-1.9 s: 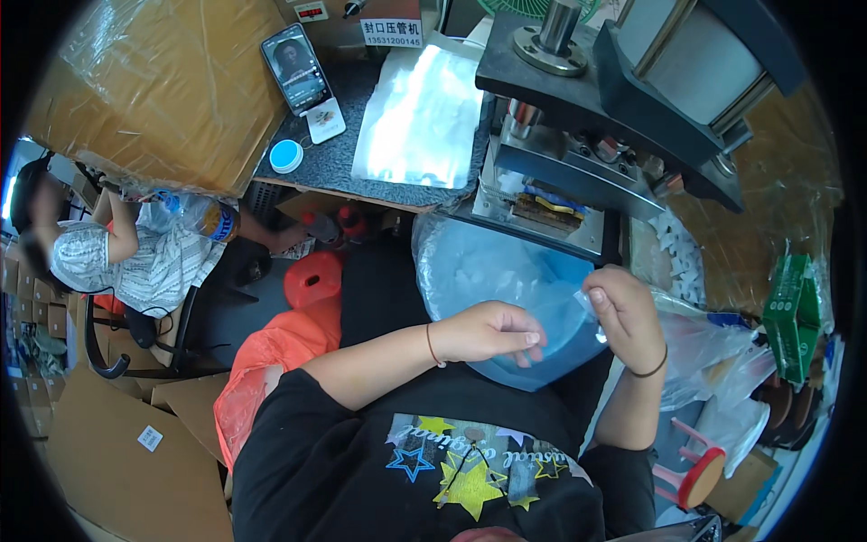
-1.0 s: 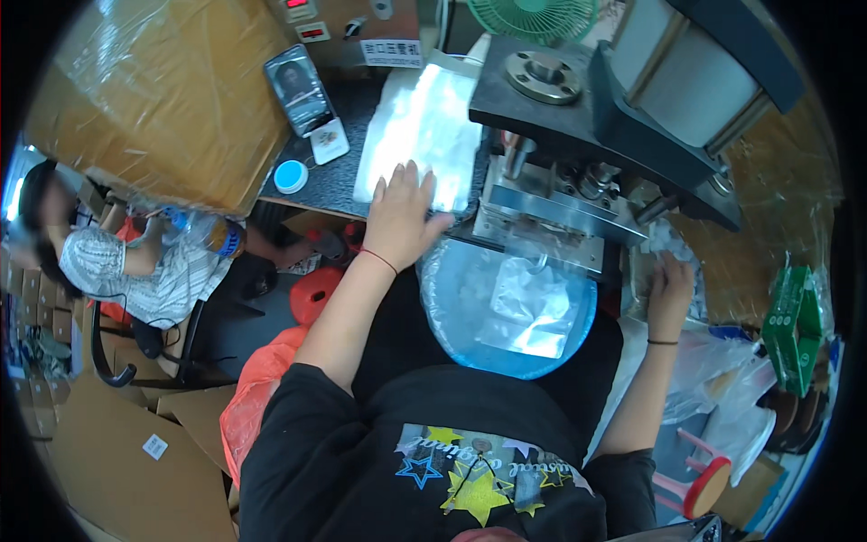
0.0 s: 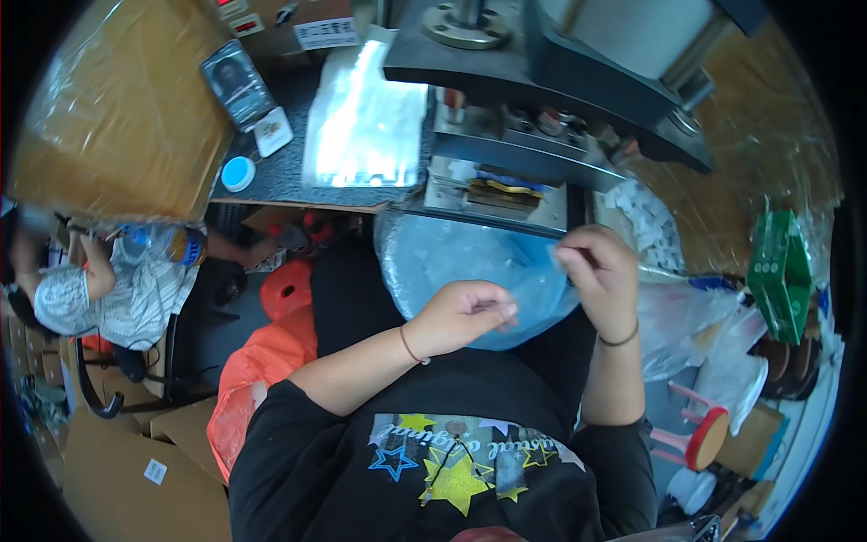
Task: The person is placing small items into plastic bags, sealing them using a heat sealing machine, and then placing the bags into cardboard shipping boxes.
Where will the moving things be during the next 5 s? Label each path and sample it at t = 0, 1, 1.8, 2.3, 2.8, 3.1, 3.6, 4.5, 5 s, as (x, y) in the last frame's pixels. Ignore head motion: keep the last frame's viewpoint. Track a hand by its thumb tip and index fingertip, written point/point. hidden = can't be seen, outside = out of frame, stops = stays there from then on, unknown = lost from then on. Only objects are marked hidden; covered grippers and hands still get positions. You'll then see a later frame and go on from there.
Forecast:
clear plastic pouch: (522, 291) (512, 292) (483, 242) hidden hidden hidden hidden hidden hidden
clear plastic pouch: (366, 122) (366, 122) (408, 205) (513, 312) (531, 318) (508, 275) (497, 262) hidden hidden
clear plastic pouch: hidden hidden (371, 123) (371, 123) (371, 123) (371, 123) (364, 120) (519, 320) (499, 267)
white plastic spout: (555, 255) (533, 226) hidden hidden hidden hidden hidden hidden hidden
white plastic spout: hidden hidden (650, 238) (544, 264) (558, 284) (525, 207) hidden hidden hidden
white plastic spout: hidden hidden hidden hidden hidden hidden (622, 219) (548, 270) hidden
left hand: (510, 310)/(516, 319) (501, 292)/(507, 286) (390, 224)/(393, 215) (503, 312)/(503, 321) (521, 327)/(524, 334) (504, 283)/(511, 284) (399, 184)/(379, 143) (511, 316)/(520, 323) (489, 238)/(490, 229)
right hand: (562, 253)/(566, 254) (629, 232)/(635, 213) (649, 241)/(645, 229) (550, 260)/(549, 254) (561, 273)/(561, 265) (625, 231)/(623, 215) (624, 223)/(631, 212) (553, 261)/(550, 254) (606, 265)/(607, 246)

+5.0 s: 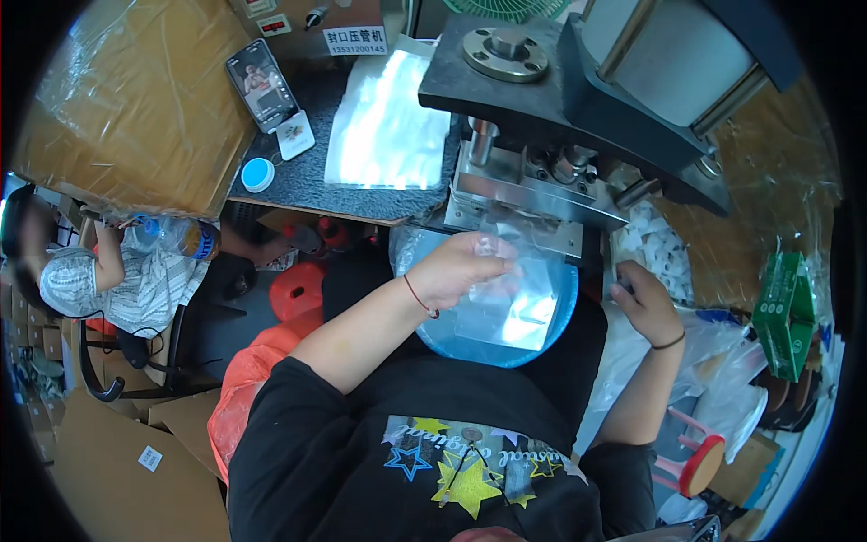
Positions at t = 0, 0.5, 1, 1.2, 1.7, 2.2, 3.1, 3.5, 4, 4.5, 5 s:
clear plastic pouch: (389, 122) (444, 213) (521, 304) (538, 340) (549, 347) (516, 281) (502, 271) hidden hidden hidden hidden
clear plastic pouch: hidden (394, 123) (394, 123) (394, 123) (394, 123) (394, 123) (498, 285) (529, 339) (509, 275) (509, 280) hidden
clear plastic pouch: hidden hidden hidden hidden hidden hidden (392, 122) (392, 122) (392, 122) (394, 190) (512, 298)
white plastic spout: hidden (631, 283) (562, 279) (574, 293) (588, 313) (533, 211) (536, 217) hidden hidden hidden hidden
white plastic spout: hidden hidden hidden hidden hidden hidden (555, 276) (573, 291) hidden hidden hidden
white plastic spout: hidden hidden hidden hidden hidden hidden hidden hidden hidden (646, 252) (533, 263)
left hand: (505, 258)/(506, 249) (407, 236)/(413, 230) (496, 311)/(503, 318) (519, 339)/(529, 342) (523, 351)/(531, 351) (501, 272)/(508, 263) (453, 272)/(455, 270) (510, 327)/(516, 332) (500, 268)/(504, 258) (415, 217)/(416, 196) (492, 302)/(496, 303)
right hand: (617, 291)/(619, 272) (619, 286)/(629, 279) (568, 269)/(568, 268) (586, 287)/(588, 290) (590, 314)/(600, 308) (625, 252)/(627, 230) (571, 273)/(571, 260) (576, 288)/(571, 278) (628, 253)/(628, 233) (642, 257)/(644, 244) (545, 268)/(548, 260)

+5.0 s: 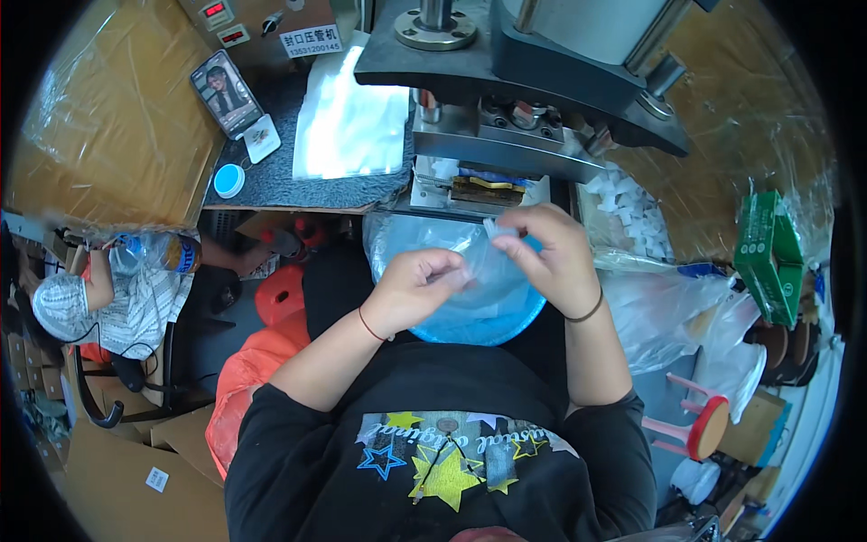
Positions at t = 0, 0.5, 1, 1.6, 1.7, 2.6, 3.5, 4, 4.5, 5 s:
clear plastic pouch: (481, 268) (505, 308) (483, 251) (481, 260) (481, 260) hidden hidden hidden hidden hidden
clear plastic pouch: (352, 115) (352, 115) (352, 115) (422, 208) (441, 219) (484, 248) hidden hidden hidden hidden
clear plastic pouch: hidden hidden hidden (351, 114) (351, 114) (351, 114) (477, 266) (493, 279) (482, 253) (482, 253)
clear plastic pouch: hidden hidden hidden hidden hidden hidden (352, 114) (352, 114) (347, 114) (463, 239)
white plastic spout: (499, 232) (542, 255) hidden hidden hidden hidden hidden hidden hidden hidden
white plastic spout: hidden hidden hidden (588, 220) (564, 230) (494, 183) hidden hidden hidden hidden
white plastic spout: hidden hidden hidden hidden hidden hidden (519, 226) (510, 210) (504, 197) (498, 185)
white plastic spout: hidden hidden hidden hidden hidden hidden hidden hidden (609, 213) (539, 236)
left hand: (465, 277)/(470, 279) (501, 297)/(510, 302) (476, 231)/(488, 225) (375, 218)/(374, 207) (387, 227)/(386, 219) (474, 246)/(478, 237) (446, 269)/(447, 273) (490, 285)/(501, 283) (381, 169)/(362, 138) (425, 252)/(428, 254)
right hand: (511, 236)/(513, 228) (539, 245)/(539, 246) (598, 213)/(595, 194) (595, 220)/(589, 210) (578, 226)/(573, 216) (601, 215)/(594, 197) (515, 238)/(516, 227) (607, 215)/(607, 192) (607, 219)/(615, 201) (561, 237)/(559, 222)

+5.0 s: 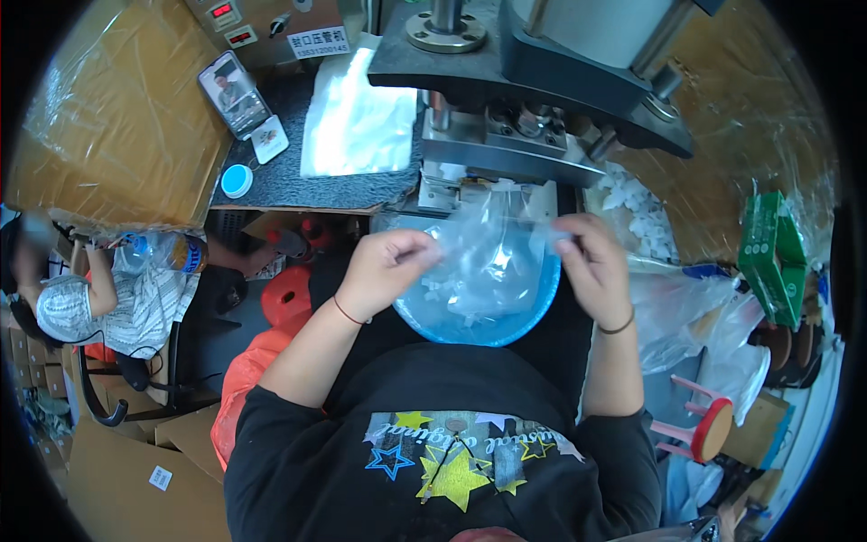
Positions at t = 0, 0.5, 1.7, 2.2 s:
clear plastic pouch: (471, 241) (523, 288) (493, 259) (488, 260)
clear plastic pouch: (359, 115) (359, 115) (359, 115) (365, 145)
white plastic spout: (546, 238) (562, 231) (503, 187) hidden
left hand: (433, 254)/(436, 255) (499, 299)/(505, 305) (484, 254)/(491, 252) (391, 219)/(388, 170)
right hand: (568, 239)/(566, 224) (564, 235)/(561, 227) (605, 220)/(606, 205) (624, 219)/(630, 209)

